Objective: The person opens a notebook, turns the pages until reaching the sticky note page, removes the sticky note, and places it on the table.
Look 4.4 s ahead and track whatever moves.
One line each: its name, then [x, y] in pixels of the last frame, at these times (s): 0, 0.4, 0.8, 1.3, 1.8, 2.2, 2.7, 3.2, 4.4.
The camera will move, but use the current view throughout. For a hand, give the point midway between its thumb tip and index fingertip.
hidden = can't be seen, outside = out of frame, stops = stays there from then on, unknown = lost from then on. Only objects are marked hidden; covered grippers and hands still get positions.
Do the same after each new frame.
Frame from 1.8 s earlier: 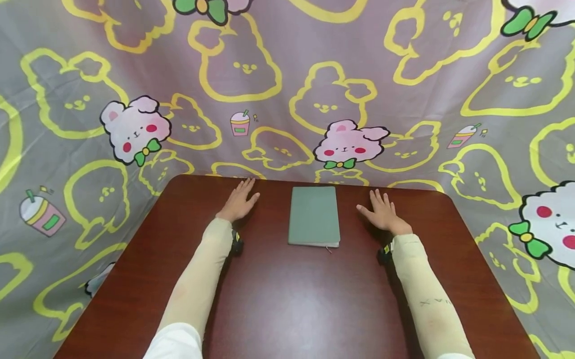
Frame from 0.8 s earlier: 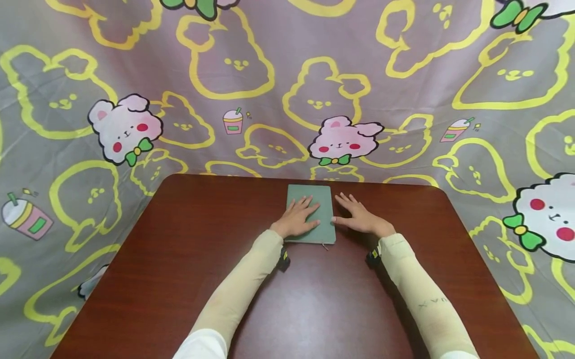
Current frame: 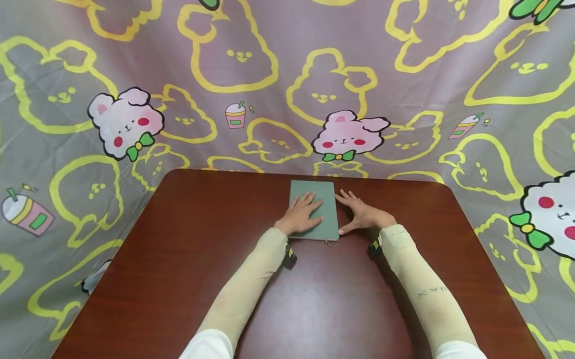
green notebook: [313, 210] [313, 211] [313, 209] [313, 208] [312, 208] [311, 208] [310, 209] [302, 207] [292, 209]
left hand: [323, 209] [324, 208] [327, 204] [334, 195] [326, 190] [317, 185] [299, 181] [272, 183] [283, 202]
right hand: [336, 214] [336, 213] [336, 206] [330, 196] [321, 190] [322, 196] [325, 208] unknown

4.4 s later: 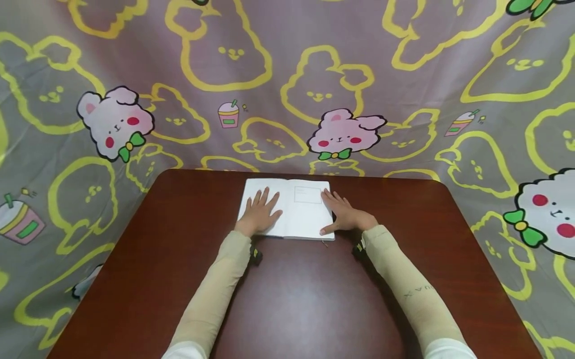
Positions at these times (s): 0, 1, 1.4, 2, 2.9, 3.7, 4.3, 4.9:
left hand: [279, 202] [279, 203] [279, 204] [285, 212] [303, 231] [302, 234] [300, 231] [296, 227]

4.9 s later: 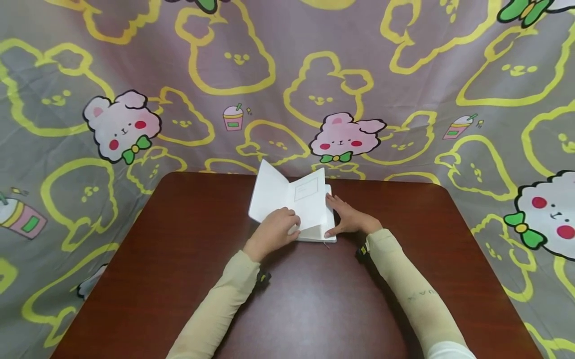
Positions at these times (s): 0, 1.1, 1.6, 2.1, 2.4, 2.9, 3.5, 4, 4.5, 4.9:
left hand: [297, 229] [267, 210] [246, 221] [237, 233] [240, 233] [254, 213] [284, 208] [281, 207] unknown

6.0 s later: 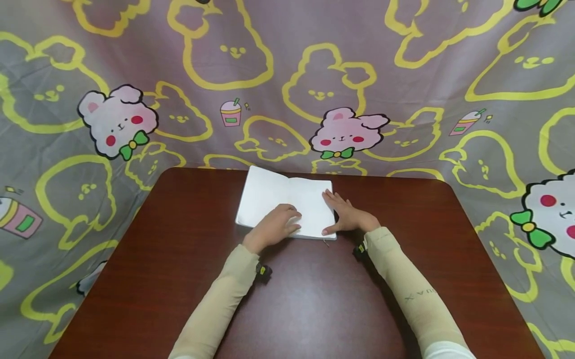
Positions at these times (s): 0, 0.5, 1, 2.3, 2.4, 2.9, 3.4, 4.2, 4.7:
left hand: [300, 222] [302, 236] [300, 234] [286, 227] [284, 227] [269, 217] [251, 216] [236, 232] [239, 224]

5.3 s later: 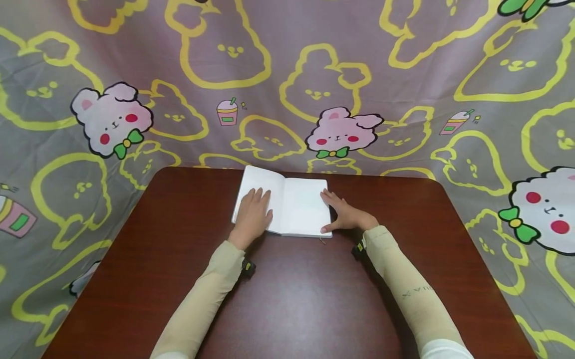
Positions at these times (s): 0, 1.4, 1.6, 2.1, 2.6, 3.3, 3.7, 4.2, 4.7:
left hand: [269, 200] [278, 203] [278, 203] [278, 203] [278, 205] [292, 223] [297, 229] [296, 227] [292, 231]

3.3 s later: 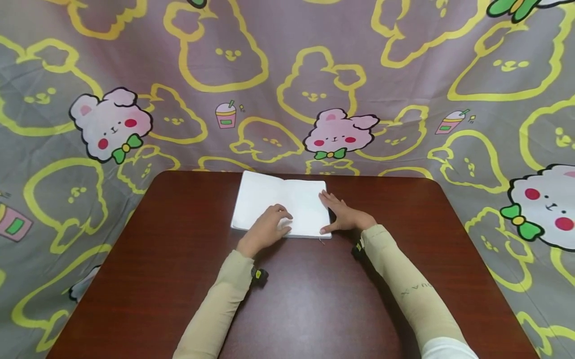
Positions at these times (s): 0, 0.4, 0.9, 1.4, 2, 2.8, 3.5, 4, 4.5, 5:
left hand: [291, 225] [296, 230] [295, 228] [292, 232] [285, 228] [276, 210] [261, 208] [241, 220] [234, 231] [234, 234]

